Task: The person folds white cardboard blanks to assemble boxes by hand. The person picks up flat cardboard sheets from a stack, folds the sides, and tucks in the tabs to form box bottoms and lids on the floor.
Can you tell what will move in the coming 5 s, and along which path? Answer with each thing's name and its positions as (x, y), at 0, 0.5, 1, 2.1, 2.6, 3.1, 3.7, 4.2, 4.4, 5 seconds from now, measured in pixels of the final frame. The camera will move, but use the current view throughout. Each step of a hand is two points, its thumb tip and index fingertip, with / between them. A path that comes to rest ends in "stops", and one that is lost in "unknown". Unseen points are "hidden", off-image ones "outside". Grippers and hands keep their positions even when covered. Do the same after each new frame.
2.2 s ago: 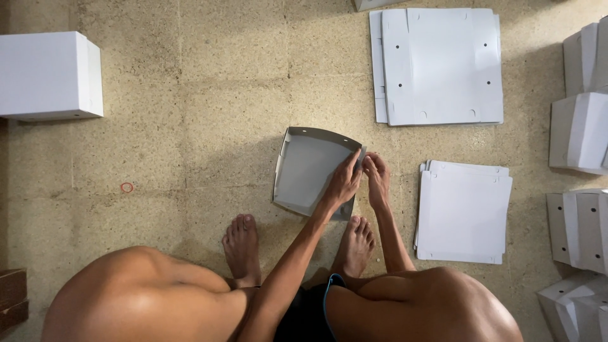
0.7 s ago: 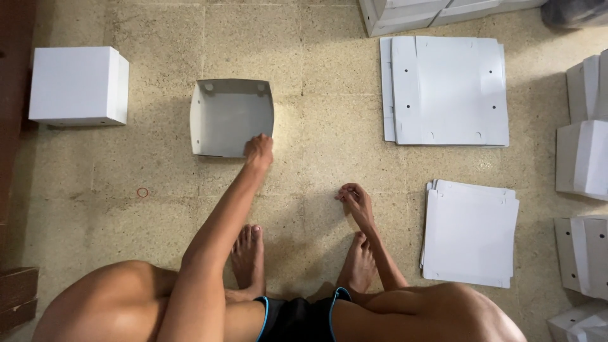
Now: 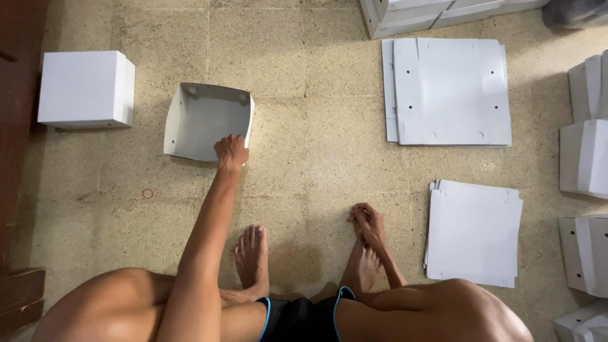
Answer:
cardboard lid blank: (474, 234) (474, 234) (474, 234) (474, 234) (474, 234) (477, 230) (477, 228) (506, 227) (545, 227) (464, 180)
left hand: (244, 148)/(239, 150) (252, 144)/(236, 123) (323, 152)/(327, 128) (425, 245)/(457, 244) (428, 246)/(456, 244) (439, 247)/(462, 245) (449, 246)/(457, 212) (438, 242)/(449, 220) (439, 242)/(452, 221) (402, 121)/(401, 102)
right hand: (355, 209)/(352, 208) (365, 223)/(363, 223) (377, 234)/(373, 234) (503, 273)/(531, 282) (493, 266)/(530, 274) (454, 262)/(487, 243) (449, 253)/(465, 240) (512, 259)/(500, 248) (573, 267)/(560, 258) (512, 232)/(515, 220)

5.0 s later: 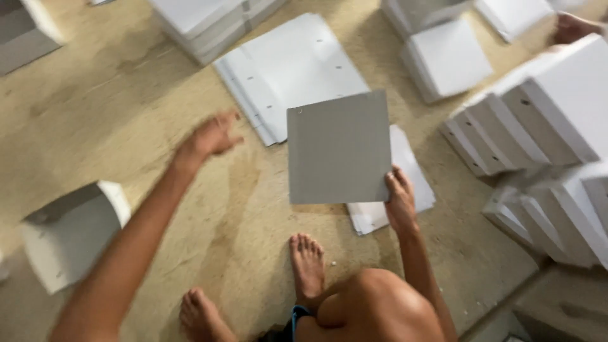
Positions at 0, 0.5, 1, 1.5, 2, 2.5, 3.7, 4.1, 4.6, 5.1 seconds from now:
cardboard lid blank: (339, 148) (253, 194) (239, 196) (230, 200) (227, 202) (228, 204) (218, 214) (219, 218) (220, 217) (205, 217)
left hand: (244, 136)/(237, 119) (183, 253)/(178, 218) (234, 261)/(226, 250) (236, 254)/(232, 255) (247, 246)/(245, 245) (249, 243)/(249, 237) (251, 252)/(250, 240) (257, 252)/(256, 241) (257, 250)/(255, 238) (245, 239)/(239, 229)
right hand: (386, 174)/(384, 162) (284, 202)/(288, 193) (279, 181)/(279, 176) (272, 191)/(276, 175) (266, 195)/(271, 179) (264, 188)/(270, 169) (246, 183)/(241, 175) (245, 185)/(237, 176) (257, 214)/(259, 205) (244, 230)/(246, 217)

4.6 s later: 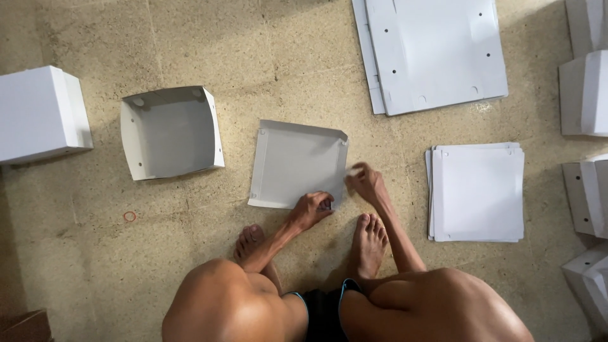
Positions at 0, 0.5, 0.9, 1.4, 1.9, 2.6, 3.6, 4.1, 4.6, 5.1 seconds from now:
cardboard lid blank: (298, 165) (290, 161) (287, 151) (279, 151) (278, 153) (277, 154) (279, 161) (291, 171) (295, 178) (293, 180)
left hand: (332, 214)/(334, 201) (332, 201)/(329, 188) (330, 194)/(326, 178) (318, 184)/(320, 177) (317, 188)/(320, 180) (321, 190)/(317, 184) (327, 190)/(324, 184) (328, 194)/(327, 184) (319, 151)/(332, 133) (334, 139)/(331, 139)
right hand: (347, 180)/(350, 171) (335, 192)/(338, 179) (331, 185)/(337, 170) (323, 188)/(329, 171) (324, 188)/(330, 174) (322, 189)/(330, 181) (321, 191)/(327, 184) (332, 202)/(341, 193) (331, 210)/(339, 197) (333, 155)/(336, 144)

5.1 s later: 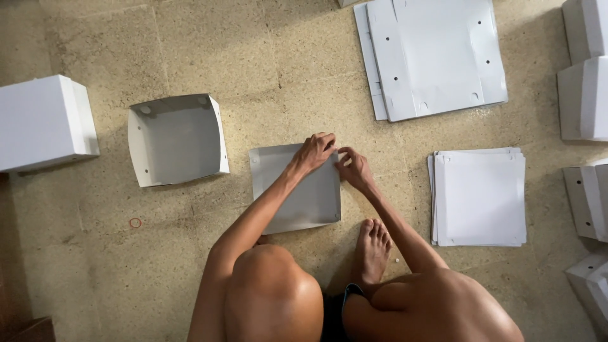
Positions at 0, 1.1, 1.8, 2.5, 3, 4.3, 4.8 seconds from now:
left hand: (336, 147)/(333, 147) (331, 158)/(331, 151) (331, 169)/(328, 163) stops
right hand: (335, 163)/(338, 151) (336, 165)/(336, 165) (333, 167)/(333, 167) (334, 167)/(331, 167) (334, 169)/(331, 169) (330, 169)/(329, 168) (333, 170)/(334, 166)

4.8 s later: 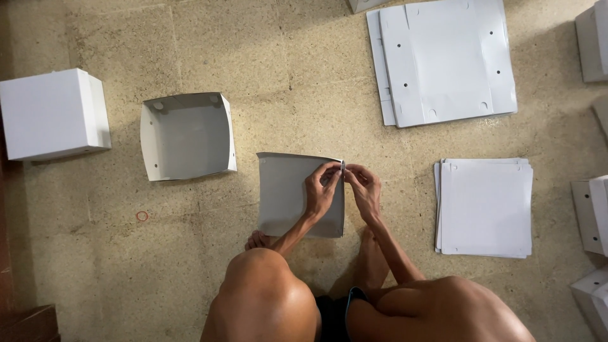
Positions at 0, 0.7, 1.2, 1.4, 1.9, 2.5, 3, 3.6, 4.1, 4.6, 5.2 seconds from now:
cardboard lid blank: (301, 195) (302, 191) (301, 191) (301, 191) (300, 195) (303, 202) (320, 194) (309, 190) (304, 183) (299, 181) (290, 174)
left hand: (340, 171)/(342, 164) (341, 173)/(347, 166) (344, 173)/(346, 169) (343, 172)/(344, 169) (342, 173)/(342, 172) (360, 194)/(355, 196) (355, 230)/(350, 227) (352, 206)/(349, 181) (348, 200)/(349, 184) (339, 204)/(344, 189) (333, 201)/(334, 191)
right hand: (342, 170)/(343, 166) (347, 172)/(349, 168) (346, 175)/(349, 170) (346, 176)/(347, 171) (346, 178)/(346, 174) (355, 197)/(358, 188) (366, 203)/(372, 192) (356, 185)/(356, 179) (351, 189)/(357, 179) (352, 192)/(348, 187) (337, 196)/(338, 188)

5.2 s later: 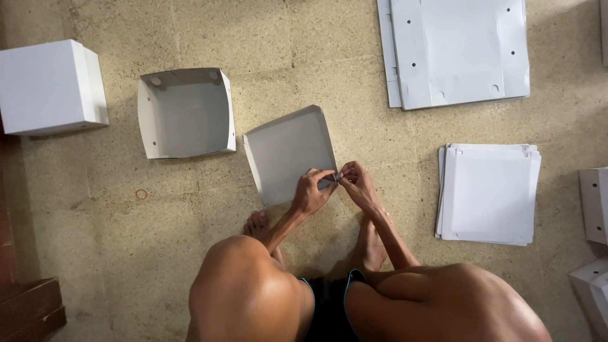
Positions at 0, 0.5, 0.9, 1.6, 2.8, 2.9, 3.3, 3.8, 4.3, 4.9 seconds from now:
cardboard lid blank: (291, 156) (282, 146) (279, 146) (280, 147) (285, 153) (291, 156) (302, 164) (302, 164) (296, 165) (290, 167)
left hand: (334, 185)/(336, 174) (329, 173)/(327, 165) (324, 172)/(324, 167) (328, 176)/(326, 168) (335, 180)/(330, 173) (336, 182)/(334, 176) (340, 193)/(341, 186) (330, 143)/(337, 117) (338, 134)/(339, 130) (334, 149)/(332, 146)
right hand: (339, 180)/(340, 172) (335, 172)/(335, 167) (329, 171)/(330, 166) (329, 172)/(331, 169) (329, 180)/(331, 175) (336, 181)/(336, 179) (346, 193)/(349, 186) (341, 195)/(347, 183) (339, 143)/(338, 134) (337, 149)/(336, 149)

